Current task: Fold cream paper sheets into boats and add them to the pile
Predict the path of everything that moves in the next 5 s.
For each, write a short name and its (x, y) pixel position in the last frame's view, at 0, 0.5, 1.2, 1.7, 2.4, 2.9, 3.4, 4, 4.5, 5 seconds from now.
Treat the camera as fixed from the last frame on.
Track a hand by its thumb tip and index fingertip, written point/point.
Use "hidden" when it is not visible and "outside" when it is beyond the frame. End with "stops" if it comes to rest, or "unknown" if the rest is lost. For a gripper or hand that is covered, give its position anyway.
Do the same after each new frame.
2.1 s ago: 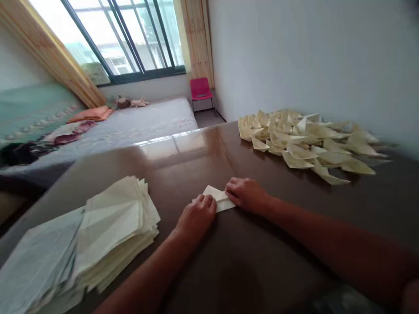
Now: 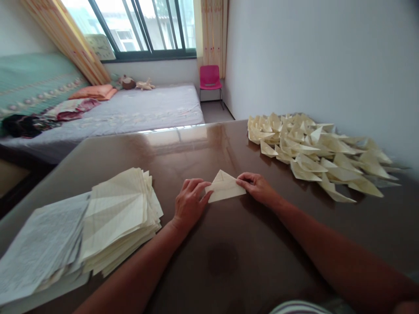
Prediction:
folded cream paper sheet: (224, 187) (220, 186) (222, 182) (220, 183) (222, 193) (221, 191) (218, 180) (228, 194) (224, 192) (221, 187)
left hand: (211, 192)/(211, 185) (205, 184)/(202, 184) (208, 185)/(208, 180) (207, 185)/(207, 186) (213, 189)/(210, 195) (211, 188)/(210, 192) (224, 198)/(226, 199) (217, 199)/(216, 204) (212, 191)/(211, 193) (209, 201)/(212, 190)
right hand: (237, 181)/(237, 186) (234, 183)/(235, 187) (237, 180)/(237, 184) (236, 181)/(235, 185) (232, 189)/(237, 196) (233, 188)/(236, 192) (228, 199)/(228, 198) (241, 179)/(234, 186) (233, 184)/(235, 184) (239, 198)/(230, 183)

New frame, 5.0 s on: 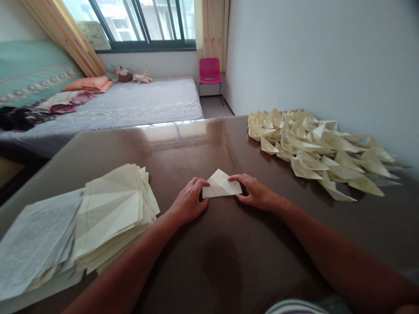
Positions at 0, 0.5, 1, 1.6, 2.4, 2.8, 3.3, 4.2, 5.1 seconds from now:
left hand: (207, 199)/(210, 187) (208, 195)/(211, 190) (213, 197)/(216, 196) (208, 185)/(210, 181) (214, 192)/(221, 184) (216, 198)/(224, 188) (212, 199)/(219, 189) (212, 199)/(219, 190) (211, 189)/(210, 178)
right hand: (238, 196)/(229, 181) (239, 193)/(227, 183) (235, 194)/(228, 191) (234, 181)/(234, 183) (231, 181)/(235, 182) (231, 186)/(226, 181) (240, 193)/(235, 185) (230, 196)/(222, 186) (229, 189)/(231, 188)

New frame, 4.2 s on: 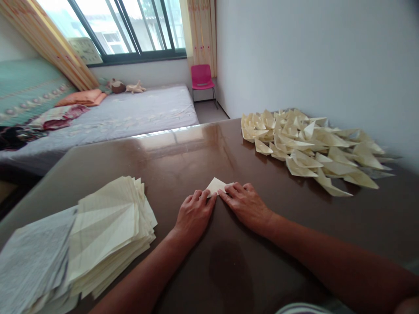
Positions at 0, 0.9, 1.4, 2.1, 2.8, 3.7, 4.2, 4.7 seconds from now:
left hand: (210, 205)/(217, 195) (208, 195)/(207, 185) (213, 201)/(211, 187) (209, 197)/(210, 197) (210, 197)/(211, 199) (200, 187)/(202, 187) (203, 188)/(202, 191) (205, 189)/(199, 201)
right hand: (228, 201)/(219, 192) (227, 194)/(228, 193) (228, 194)/(226, 185) (229, 188)/(226, 182) (229, 189)/(229, 194) (229, 184)/(233, 190) (228, 188)/(231, 193) (229, 187)/(238, 196)

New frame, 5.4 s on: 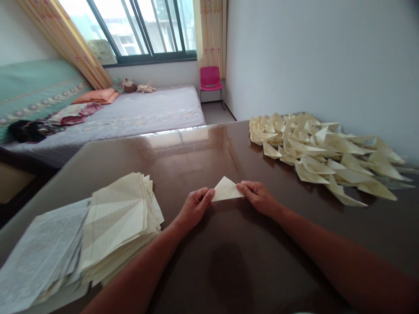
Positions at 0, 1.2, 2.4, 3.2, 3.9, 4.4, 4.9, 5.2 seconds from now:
folded cream paper sheet: (226, 189) (226, 202) (225, 203) (227, 206) (228, 206) (228, 206) (227, 213) (226, 210)
left hand: (214, 191)/(207, 205) (226, 205)/(220, 204) (213, 209)/(218, 205) (224, 210)/(226, 200) (224, 212)/(227, 210) (229, 215)/(227, 212) (223, 222)/(226, 217) (218, 213)/(220, 207)
right hand: (238, 186)/(249, 197) (229, 212)/(223, 192) (237, 200)/(231, 200) (232, 204)/(231, 203) (239, 208)/(227, 213) (239, 217)/(230, 213) (238, 213)/(232, 213) (232, 204)/(230, 206)

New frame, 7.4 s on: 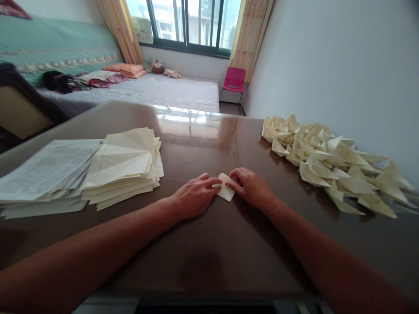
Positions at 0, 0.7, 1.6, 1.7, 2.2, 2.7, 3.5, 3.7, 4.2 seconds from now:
left hand: (213, 194)/(222, 191) (216, 186)/(220, 181) (215, 191)/(217, 193) (216, 193)/(216, 194) (213, 182)/(220, 173) (214, 186)/(218, 185) (212, 195)/(216, 189) (212, 194)/(219, 186) (212, 187)/(220, 185)
right hand: (227, 182)/(232, 181) (229, 183)/(226, 181) (229, 191)/(227, 191) (229, 192)/(225, 192) (227, 181)/(227, 181) (225, 180)/(224, 181) (237, 196)/(231, 191) (234, 193)/(229, 189) (228, 186)/(225, 175)

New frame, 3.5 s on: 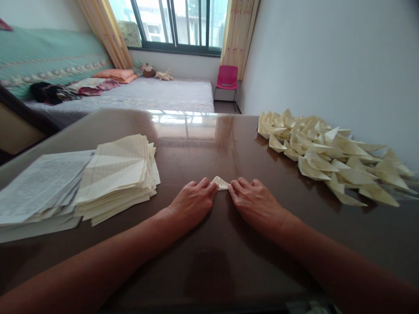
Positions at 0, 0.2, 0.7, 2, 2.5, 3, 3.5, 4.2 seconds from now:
left hand: (212, 198)/(216, 192) (212, 198)/(218, 188) (211, 191)/(219, 187) (214, 184)/(216, 173) (218, 185)/(221, 169) (218, 192)/(226, 173) (219, 192)/(230, 172) (214, 192)/(225, 172)
right hand: (237, 197)/(231, 192) (234, 195)/(229, 190) (227, 187)/(224, 176) (225, 183)/(224, 181) (223, 185)/(216, 170) (219, 195)/(212, 187) (220, 196)/(215, 177) (224, 192)/(221, 182)

